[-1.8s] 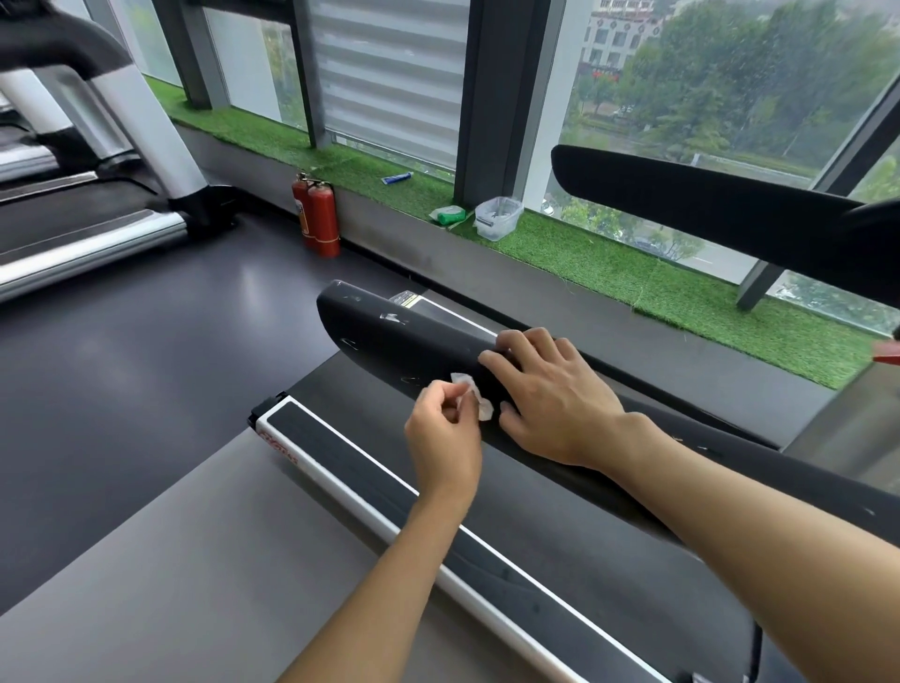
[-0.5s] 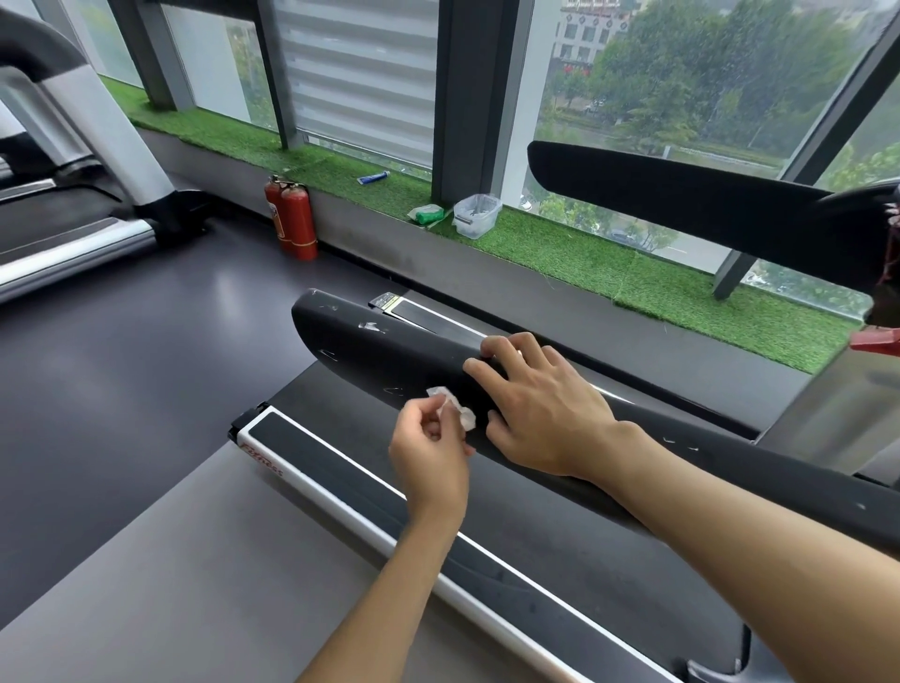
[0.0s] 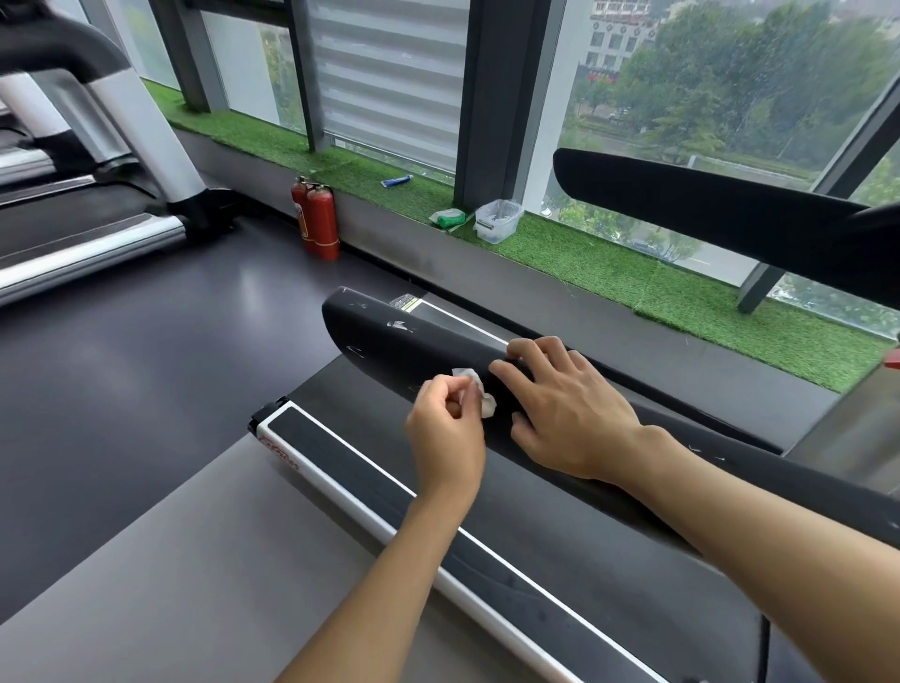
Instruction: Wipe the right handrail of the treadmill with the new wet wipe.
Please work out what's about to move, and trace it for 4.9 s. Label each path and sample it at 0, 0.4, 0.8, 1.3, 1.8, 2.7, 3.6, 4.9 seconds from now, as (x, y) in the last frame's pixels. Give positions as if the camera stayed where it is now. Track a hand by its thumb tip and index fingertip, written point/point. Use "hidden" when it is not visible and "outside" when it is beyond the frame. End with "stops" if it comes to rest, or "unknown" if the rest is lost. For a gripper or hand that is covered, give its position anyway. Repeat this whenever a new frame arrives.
crumpled white wet wipe: (477, 391) (444, 403) (454, 430) (450, 381) (437, 368) (435, 409) (423, 367) (411, 398)
left hand: (467, 381)/(471, 382) (441, 404)/(444, 398) (452, 434)/(448, 425) (441, 375)/(445, 374) (425, 358)/(431, 362) (429, 413)/(426, 405) (412, 355)/(419, 363) (408, 400)/(404, 393)
right hand: (518, 417)/(503, 374) (490, 406)/(479, 369) (497, 408)/(481, 367) (487, 401)/(477, 367) (490, 406)/(475, 353) (493, 407)/(475, 356) (496, 409)/(476, 362) (451, 383)/(442, 344)

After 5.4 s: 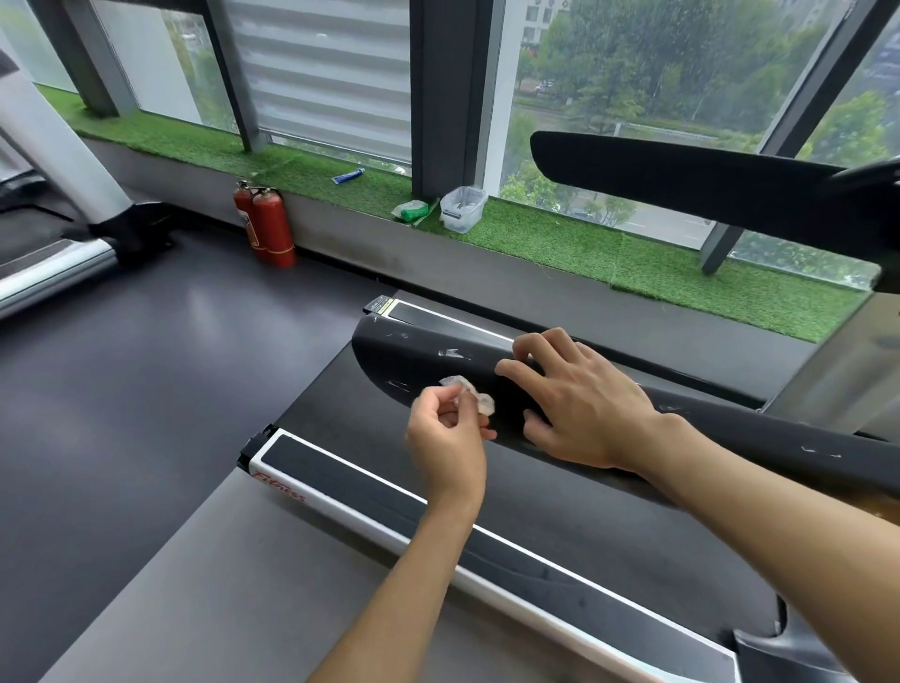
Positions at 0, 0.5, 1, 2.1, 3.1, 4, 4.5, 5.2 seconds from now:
crumpled white wet wipe: (471, 393) (465, 423) (462, 440) (469, 435) (459, 381) (439, 415) (439, 421) (423, 374)
left hand: (460, 388)/(463, 387) (460, 412)/(458, 398) (456, 434)/(454, 424) (471, 433)/(465, 435) (453, 372)/(444, 379) (436, 410)/(435, 412) (441, 420)/(434, 419) (415, 367)/(407, 373)
right hand: (527, 412)/(506, 368) (527, 413)/(506, 369) (528, 411)/(507, 367) (530, 411)/(506, 367) (519, 405)/(504, 369) (482, 398)/(462, 353) (483, 396)/(465, 353) (475, 389)/(458, 351)

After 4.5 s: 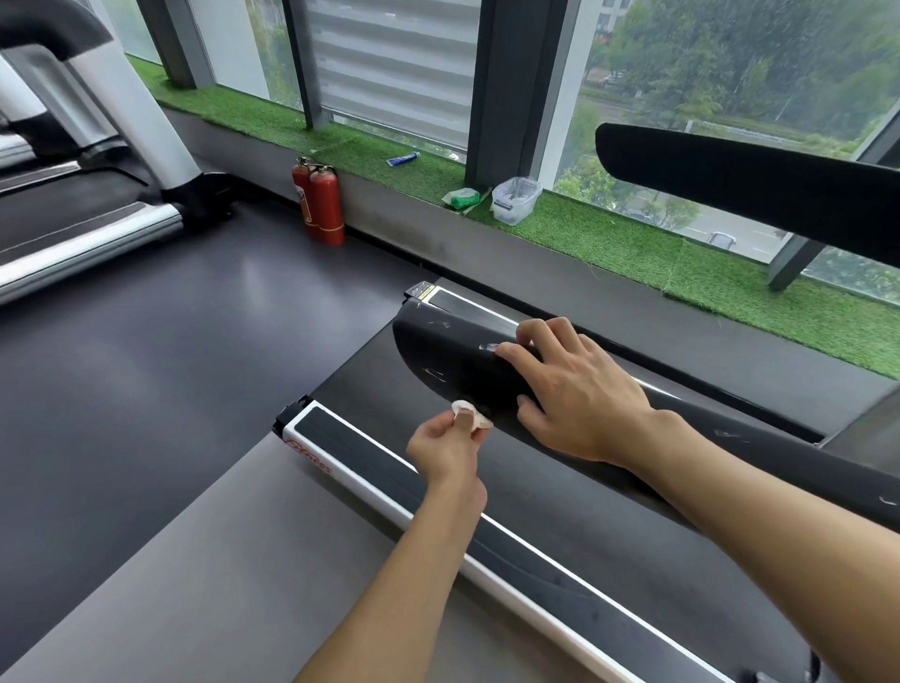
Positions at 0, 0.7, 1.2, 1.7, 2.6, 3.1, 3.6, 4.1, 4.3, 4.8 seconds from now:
crumpled white wet wipe: (471, 414) (459, 365) (464, 383) (457, 407) (446, 379) (441, 360) (443, 383) (435, 393) (429, 373) (401, 346)
left hand: (473, 414)/(466, 412) (452, 357)/(444, 362) (454, 376)/(448, 378) (452, 403)/(450, 402) (434, 370)/(433, 372) (426, 346)/(425, 350) (426, 374)/(425, 377) (425, 389)/(426, 386) (415, 363)/(416, 365) (389, 336)/(390, 343)
right hand: (520, 395)/(505, 348) (512, 387)/(498, 345) (493, 387)/(483, 346) stops

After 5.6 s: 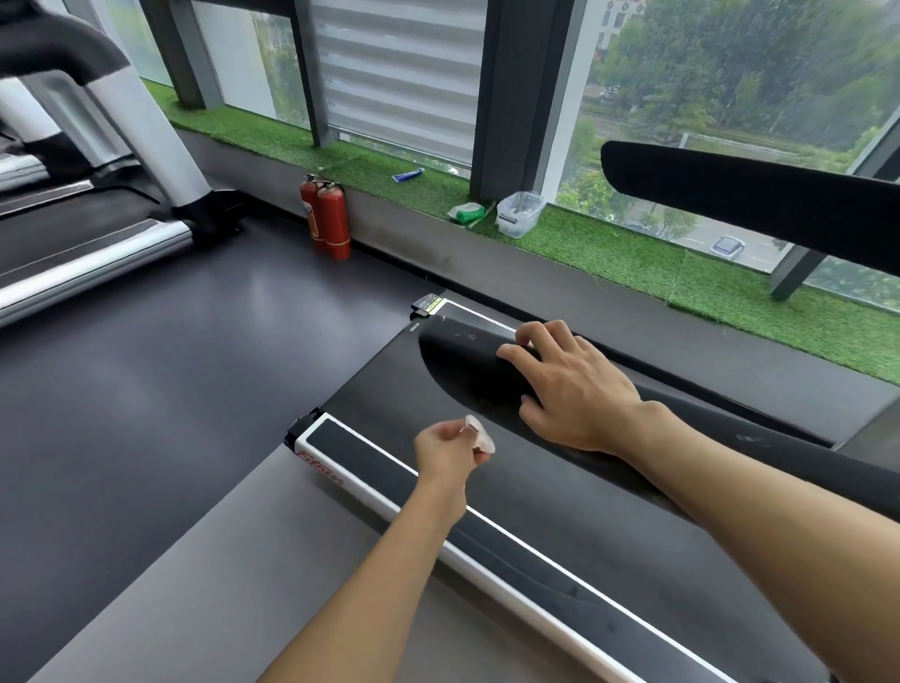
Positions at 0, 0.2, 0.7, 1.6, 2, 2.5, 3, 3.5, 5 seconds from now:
crumpled white wet wipe: (480, 434) (480, 410) outside outside outside outside outside outside outside
left hand: (477, 428)/(476, 426) (473, 391)/(471, 390) (884, 456)/outside outside outside outside outside outside outside
right hand: (524, 398)/(506, 353) (523, 392)/(508, 355) (892, 476)/(877, 429) outside outside outside outside outside outside

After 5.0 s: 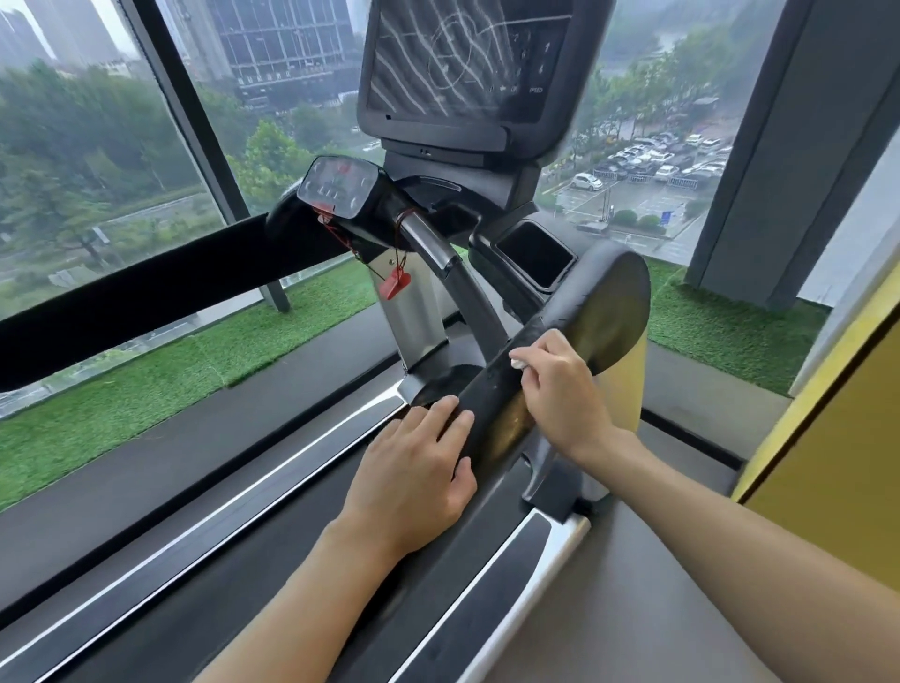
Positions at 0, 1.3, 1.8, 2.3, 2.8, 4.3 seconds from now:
crumpled white wet wipe: (517, 362) (492, 385) (456, 414) (486, 423) (478, 386) (473, 404)
left hand: (462, 466)/(460, 426) (435, 488)/(445, 448) (437, 485)/(444, 448) (438, 483)/(447, 446) (437, 484)/(444, 448) (409, 508)/(424, 472)
right hand: (528, 364)/(513, 354) (509, 382)/(489, 384) (479, 416)/(459, 418) (496, 419)/(476, 416) (486, 381)/(471, 368) (481, 412)/(477, 415)

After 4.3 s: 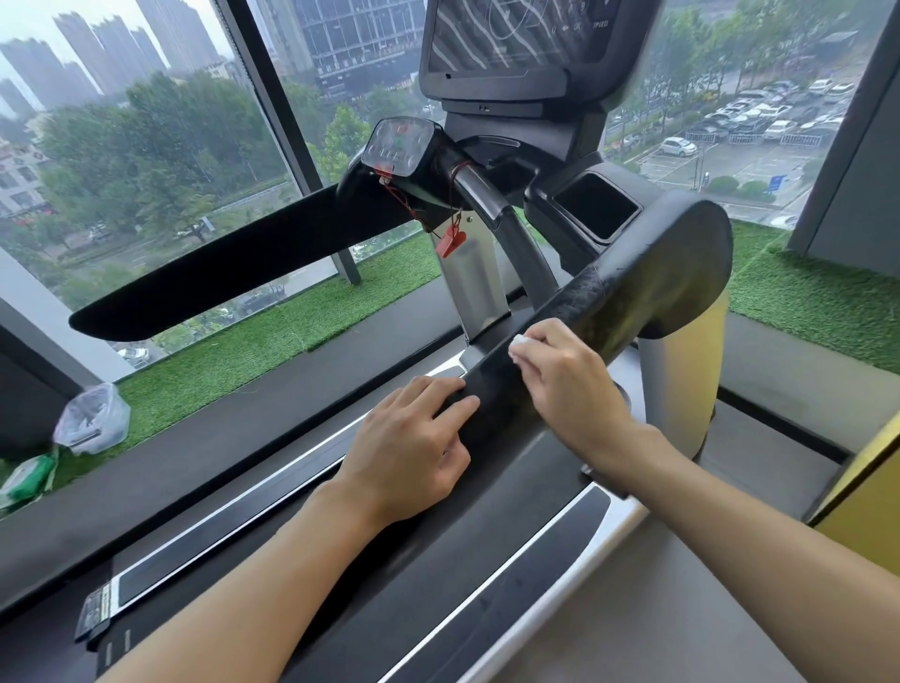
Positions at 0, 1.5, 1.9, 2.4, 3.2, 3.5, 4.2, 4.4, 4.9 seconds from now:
crumpled white wet wipe: (516, 346) (503, 363) (469, 390) (440, 397) (447, 408) (433, 399) (460, 396) (433, 410) (388, 436)
left hand: (450, 435)/(466, 407) (431, 458)/(451, 424) (418, 471)/(445, 438) (417, 471)/(446, 438) (393, 491)/(423, 452) (383, 504)/(415, 460) (362, 527)/(393, 477) (359, 529)/(388, 479) (333, 554)/(370, 501)
right hand: (524, 354)/(520, 357) (519, 383)/(500, 369) (487, 409)/(469, 401) (466, 413)/(446, 415) (474, 427)/(450, 424) (462, 422)/(444, 425) (477, 421)/(456, 401) (459, 430)/(435, 413) (412, 461)/(391, 459)

